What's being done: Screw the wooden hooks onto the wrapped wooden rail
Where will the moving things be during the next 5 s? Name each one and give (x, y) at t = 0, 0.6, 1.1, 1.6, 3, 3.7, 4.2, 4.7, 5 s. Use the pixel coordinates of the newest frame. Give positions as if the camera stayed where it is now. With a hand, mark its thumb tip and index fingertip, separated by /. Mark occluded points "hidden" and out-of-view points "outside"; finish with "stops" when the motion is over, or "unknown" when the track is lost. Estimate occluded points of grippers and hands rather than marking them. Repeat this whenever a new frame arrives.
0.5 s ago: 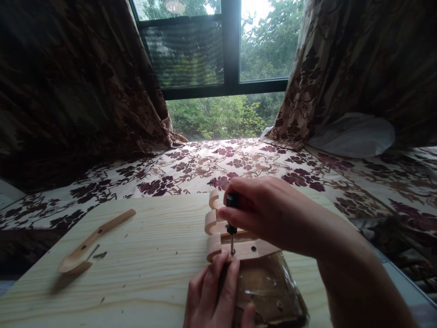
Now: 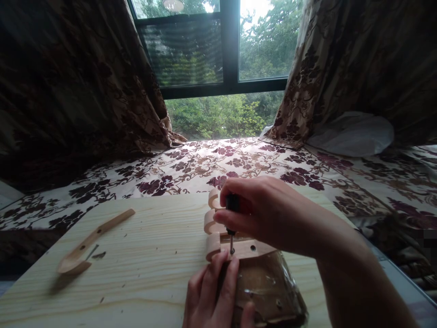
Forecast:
small screwdriver with black and red handle: (231, 218) (228, 220) (228, 220) (231, 219) (230, 217) (221, 226) (224, 228) (226, 219) (224, 225)
small metal screw: (232, 251) (233, 251) (232, 251) (233, 250) (232, 252) (221, 254) (219, 258) (224, 250) (224, 252)
right hand: (221, 218)/(235, 215) (221, 220)/(232, 221) (219, 221)/(237, 222) (222, 220)/(240, 220) (220, 214)/(234, 214) (226, 234)/(225, 227) (227, 229)/(230, 224) (229, 221)/(230, 220) (225, 221)/(232, 222)

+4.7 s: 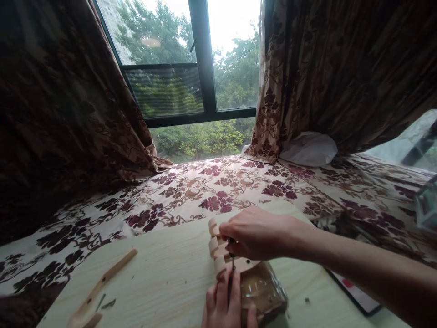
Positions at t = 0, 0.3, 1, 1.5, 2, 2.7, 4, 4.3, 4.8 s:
left hand: (238, 300)/(237, 272) (241, 302)/(237, 272) (245, 306)/(238, 273) stops

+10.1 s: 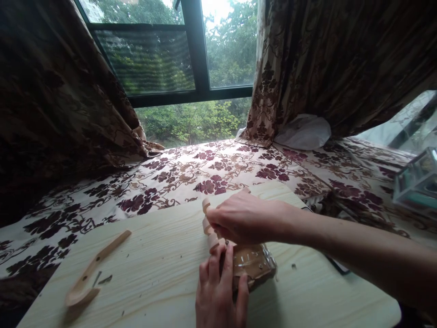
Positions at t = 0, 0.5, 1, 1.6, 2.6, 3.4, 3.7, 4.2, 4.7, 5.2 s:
small screwdriver with black and red handle: (221, 234) (223, 232) (223, 229) (223, 231) (224, 229) (224, 231) (223, 230) stops
right hand: (220, 225)/(224, 228) (224, 228)/(226, 229) (225, 226)/(229, 229) (222, 228)/(228, 230) (231, 229)/(231, 233) (224, 228)/(228, 228) (229, 230)/(230, 235) (221, 231)/(226, 229) (218, 222)/(227, 221) (224, 230)/(231, 232)

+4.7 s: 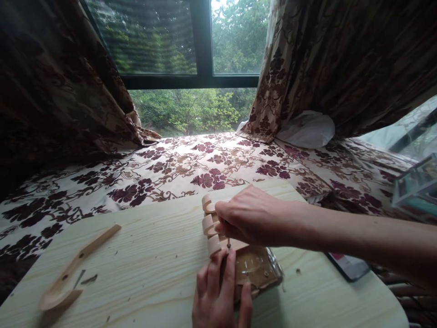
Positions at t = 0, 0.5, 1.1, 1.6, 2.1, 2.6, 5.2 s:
small screwdriver with black and red handle: (227, 228) (228, 232) (229, 234) (228, 232) (229, 233) (229, 236) (237, 256)
small metal screw: (229, 246) (228, 243) (227, 243) (228, 244) (227, 244) hidden (223, 263)
left hand: (236, 281)/(232, 253) (235, 279)/(232, 252) (235, 278)/(231, 252) (236, 279)/(232, 252) (236, 281)/(232, 253) (236, 281)/(232, 253) (214, 298)/(207, 273)
right hand: (222, 226)/(232, 224) (229, 236)/(237, 238) (238, 238)/(239, 241) (236, 237)/(241, 243) (233, 235)/(237, 236) (238, 235)/(240, 238) (246, 260)/(249, 274)

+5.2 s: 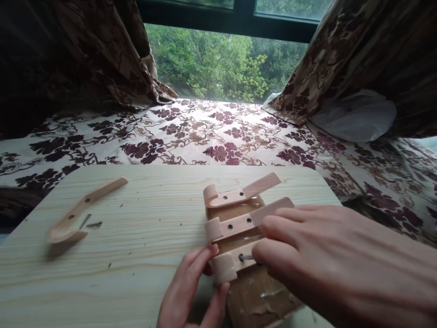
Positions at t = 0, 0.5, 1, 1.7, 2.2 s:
small screwdriver with black and red handle: (263, 255) (246, 253) (256, 266) (250, 269) (263, 270)
small metal screw: (241, 258) (247, 295) (245, 290) (242, 287) (247, 288)
left hand: (218, 283)/(213, 256) outside outside/(268, 288) outside/(266, 285) (265, 326)/(269, 284)
right hand: (278, 265)/(281, 288) (251, 258)/(252, 256) (262, 269)/(272, 268) (272, 268)/(270, 276) (276, 267)/(283, 284)

